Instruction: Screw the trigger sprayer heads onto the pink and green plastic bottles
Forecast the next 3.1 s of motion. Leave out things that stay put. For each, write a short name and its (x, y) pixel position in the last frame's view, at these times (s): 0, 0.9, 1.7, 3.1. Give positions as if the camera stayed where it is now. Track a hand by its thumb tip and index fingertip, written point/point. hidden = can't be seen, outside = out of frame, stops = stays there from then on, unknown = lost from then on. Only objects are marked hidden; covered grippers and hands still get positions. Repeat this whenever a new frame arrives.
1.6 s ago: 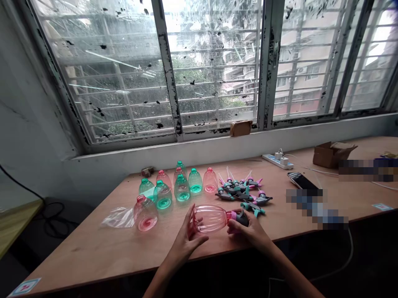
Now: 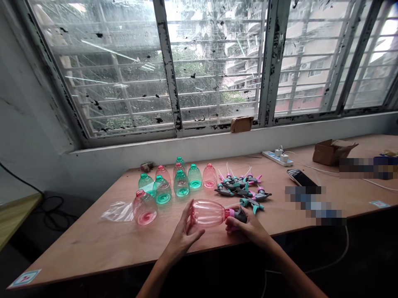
left hand: (204, 229)/(194, 200) (202, 228)/(194, 200) (201, 227)/(194, 200) (198, 218)/(197, 205)
right hand: (228, 219)/(228, 215) (230, 218)/(228, 225) (230, 216)/(229, 219) (229, 219)/(227, 218)

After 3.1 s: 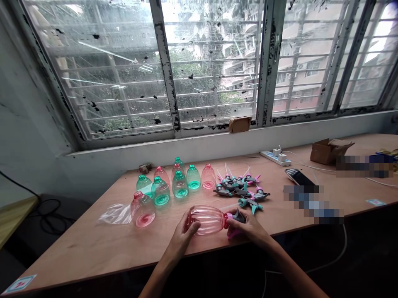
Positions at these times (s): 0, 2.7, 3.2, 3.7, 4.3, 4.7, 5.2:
pink plastic bottle: (206, 220) (260, 160) stops
pink and gray sprayer head: (236, 221) (264, 145) stops
pink plastic bottle: (142, 210) (142, 210) (142, 210) (143, 209) (187, 208) (188, 203) (191, 204)
teal and gray sprayer head: (250, 204) (250, 204) (250, 204) (248, 203) (247, 203) (241, 200) (245, 204)
right hand: (227, 219)/(226, 219) (265, 168)/(283, 158) (235, 189)/(238, 177) (237, 201)/(238, 191) (242, 204)/(237, 198) (237, 200)/(237, 190) (240, 196)/(240, 195)

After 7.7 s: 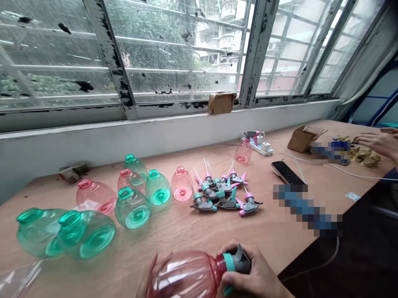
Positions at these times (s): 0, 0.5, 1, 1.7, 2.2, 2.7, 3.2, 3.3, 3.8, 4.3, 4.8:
pink plastic bottle: hidden hidden (192, 285) (193, 281) (197, 284) (198, 288) outside (123, 292) (162, 277) (160, 282) (163, 284)
teal and gray sprayer head: (237, 264) (241, 263) outside hidden hidden hidden hidden hidden hidden hidden hidden
pink and gray sprayer head: (250, 206) (250, 206) (250, 206) (250, 206) (250, 206) (250, 206) (250, 206) (250, 206) (259, 215) (265, 234) (263, 241)
right hand: (223, 284)/(219, 261) (225, 275)/(223, 258) (228, 271)/(226, 257) (229, 282)/(229, 258) (232, 284)/(230, 260) (235, 282)/(230, 257) (237, 236)/(233, 218) (249, 228)/(239, 212) (251, 222)/(262, 209) (274, 232)/(274, 216) (267, 251)/(263, 222)

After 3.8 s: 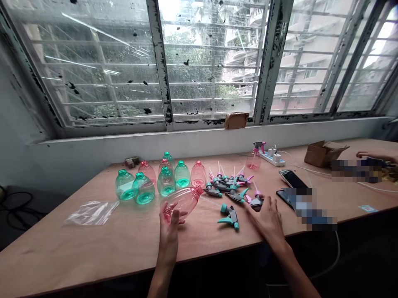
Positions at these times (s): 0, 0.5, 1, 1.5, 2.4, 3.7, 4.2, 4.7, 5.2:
pink plastic bottle: (182, 203) (181, 205) (182, 206) (200, 215) (206, 218) stops
pink and gray sprayer head: (256, 203) (254, 208) (250, 210) (236, 215) (240, 217) stops
left hand: (174, 208)/(168, 199) (172, 208)/(171, 201) (177, 209)/(170, 200) (197, 226)/(183, 200) (208, 239)/(190, 203) (205, 237)/(190, 203) (204, 237)/(189, 202) (201, 232)/(189, 203) (208, 243)/(191, 202)
right hand: (246, 202)/(258, 197) (255, 199)/(260, 194) (247, 207)/(250, 195) (232, 211)/(232, 193) (228, 219)/(228, 210) stops

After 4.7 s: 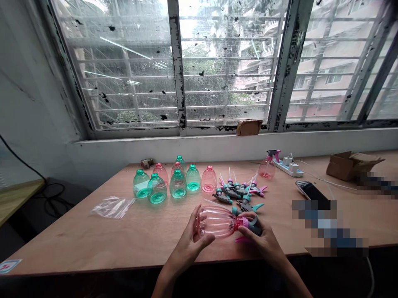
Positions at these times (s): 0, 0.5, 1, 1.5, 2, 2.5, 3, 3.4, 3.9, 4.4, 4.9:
left hand: (211, 234)/(200, 205) (218, 246)/(202, 205) (217, 244)/(198, 203) (214, 239)/(198, 203) (212, 235)/(197, 204) (209, 231)/(198, 206) (210, 231)/(199, 205) (210, 233)/(201, 207) (209, 230)/(201, 206) (211, 234)/(200, 204) (209, 231)/(201, 204)

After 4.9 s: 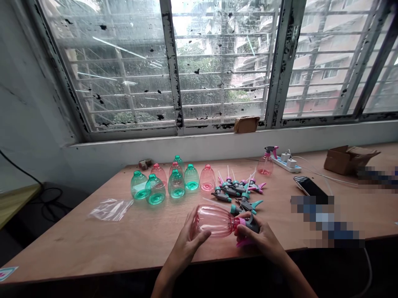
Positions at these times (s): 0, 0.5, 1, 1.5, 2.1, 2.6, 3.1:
pink plastic bottle: (215, 221) (217, 217) (218, 217) (217, 219) (215, 235) (210, 236) (169, 225)
pink and gray sprayer head: (248, 226) (250, 225) (250, 226) (249, 225) (258, 245) (249, 247) (212, 229)
left hand: (207, 230)/(199, 204) (206, 231)/(201, 205) (206, 232)/(201, 207) (207, 238)/(198, 205) (194, 266)/(197, 208) (207, 279)/(203, 206) (162, 218)/(160, 201)
right hand: (239, 224)/(239, 223) (240, 223)/(239, 221) (240, 222)/(240, 220) (239, 223)/(239, 222) (243, 249)/(242, 235) (250, 230)/(236, 236) (209, 209)/(204, 225)

